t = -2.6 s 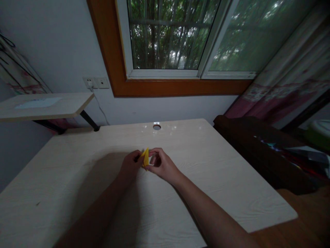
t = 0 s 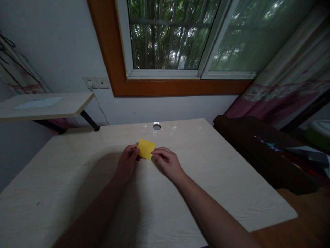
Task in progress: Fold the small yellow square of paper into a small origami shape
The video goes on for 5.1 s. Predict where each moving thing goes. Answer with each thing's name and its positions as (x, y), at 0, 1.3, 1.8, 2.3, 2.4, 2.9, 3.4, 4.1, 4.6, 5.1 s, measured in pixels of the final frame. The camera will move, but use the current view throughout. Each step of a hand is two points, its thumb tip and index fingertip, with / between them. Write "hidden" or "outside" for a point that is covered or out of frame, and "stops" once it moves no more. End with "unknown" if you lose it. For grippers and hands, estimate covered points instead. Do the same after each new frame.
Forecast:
small yellow origami paper: (146, 149) (150, 152) (151, 154) (150, 152) (151, 154) (151, 156) (151, 157) stops
left hand: (139, 149)/(139, 148) (142, 157)/(145, 151) (149, 162)/(149, 155) (147, 160)/(144, 158) (147, 160)/(144, 157) (148, 159)/(148, 154) (149, 158)/(150, 155) (148, 158)/(149, 153) stops
right hand: (157, 155)/(152, 154) (158, 155)/(153, 153) (155, 159)/(153, 155) (154, 158)/(152, 158) (154, 158)/(152, 159) (154, 157)/(155, 157) (155, 156)/(157, 158) (155, 155)/(158, 159) (155, 155)/(158, 155) (154, 157)/(154, 155)

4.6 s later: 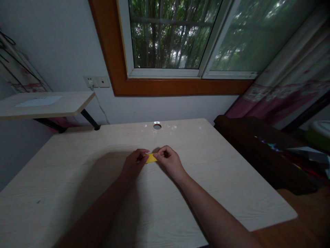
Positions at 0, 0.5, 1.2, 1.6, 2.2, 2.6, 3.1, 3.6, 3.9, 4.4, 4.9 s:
left hand: (147, 157)/(149, 152) (148, 158)/(148, 152) (147, 156)/(147, 154) (147, 156)/(146, 154) (149, 159)/(149, 155) (149, 158)/(149, 156) (149, 157)/(148, 158) (147, 156)/(147, 158) (148, 158)/(149, 160) (148, 158)/(149, 160) (145, 155)/(146, 157)
right hand: (155, 155)/(159, 155) (154, 156)/(154, 154) (155, 156)/(155, 152) (155, 155)/(154, 153) (155, 156)/(154, 153) (155, 155)/(155, 152) (155, 156)/(154, 153) (156, 155)/(155, 151) (155, 157)/(153, 153) (151, 162)/(150, 153) (151, 160)/(152, 153)

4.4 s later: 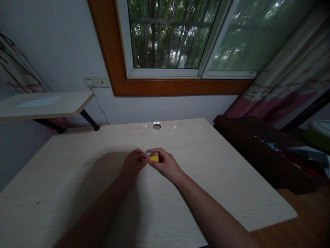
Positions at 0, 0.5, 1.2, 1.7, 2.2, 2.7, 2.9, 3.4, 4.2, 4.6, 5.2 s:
small yellow origami paper: (153, 158) (150, 156) (152, 159) (152, 157) (150, 157) (150, 156) (150, 157) (148, 154) (150, 153) (154, 149) (150, 157)
left hand: (148, 158)/(149, 160) (145, 155)/(145, 157) (147, 158)/(147, 160) (147, 157)/(147, 154) (149, 161)/(148, 149) (148, 160)/(147, 150) (148, 160)/(147, 150) (146, 158)/(145, 150) (146, 157)/(144, 148) (141, 150)/(137, 144) (148, 159)/(148, 155)
right hand: (150, 162)/(150, 153) (151, 160)/(152, 153) (152, 160)/(152, 151) (154, 157)/(154, 150) (153, 158)/(154, 151) (152, 159)/(152, 151) (152, 160)/(151, 152) (156, 158)/(156, 149) (154, 157)/(156, 150) (157, 153)/(161, 147) (154, 157)/(152, 154)

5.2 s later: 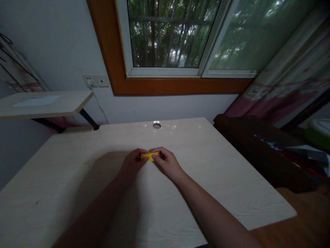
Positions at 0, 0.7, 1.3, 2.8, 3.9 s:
left hand: (148, 158)/(148, 154) (149, 160)/(150, 154) (147, 156)/(146, 157) (143, 151)/(144, 147) (148, 159)/(149, 160)
right hand: (154, 156)/(152, 153) (156, 153)/(156, 150) (155, 154)/(153, 156) (155, 154)/(156, 155) (154, 159)/(152, 160)

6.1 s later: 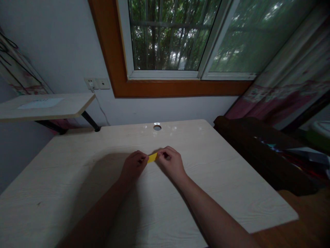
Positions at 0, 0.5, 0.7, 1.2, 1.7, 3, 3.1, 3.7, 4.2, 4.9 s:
left hand: (147, 158)/(148, 161) (147, 158)/(148, 160) (146, 157)/(148, 160) (142, 153)/(143, 152) (149, 160)/(150, 161) (143, 155)/(144, 150) (148, 159)/(148, 150) (146, 156)/(147, 155) (148, 159)/(149, 160) (144, 155)/(145, 157)
right hand: (160, 154)/(157, 155) (154, 158)/(152, 159) (155, 157)/(153, 158) (160, 152)/(159, 154) (154, 159)/(152, 160) (162, 149)/(160, 152) (161, 150)/(159, 154) (157, 154)/(155, 155) (154, 159)/(151, 160) (159, 153)/(157, 151)

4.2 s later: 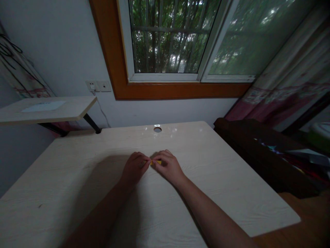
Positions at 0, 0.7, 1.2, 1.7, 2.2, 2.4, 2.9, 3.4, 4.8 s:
small yellow origami paper: (153, 162) (151, 157) (151, 160) (155, 154) (152, 159) (151, 160) (152, 160) (152, 159) (154, 155)
left hand: (149, 161)/(150, 162) (145, 158)/(146, 159) (147, 159)/(148, 161) (143, 155)/(144, 156) (151, 164)/(153, 155) (152, 165)/(153, 155) (152, 166)/(154, 155) (151, 164)/(153, 154) (149, 161)/(151, 154)
right hand: (154, 161)/(152, 162) (160, 155)/(157, 153) (156, 158)/(154, 159) (163, 152)/(160, 154) (159, 155)/(157, 160) (159, 156)/(157, 160) (158, 156)/(157, 160) (158, 155)/(156, 159) (155, 159)/(155, 159)

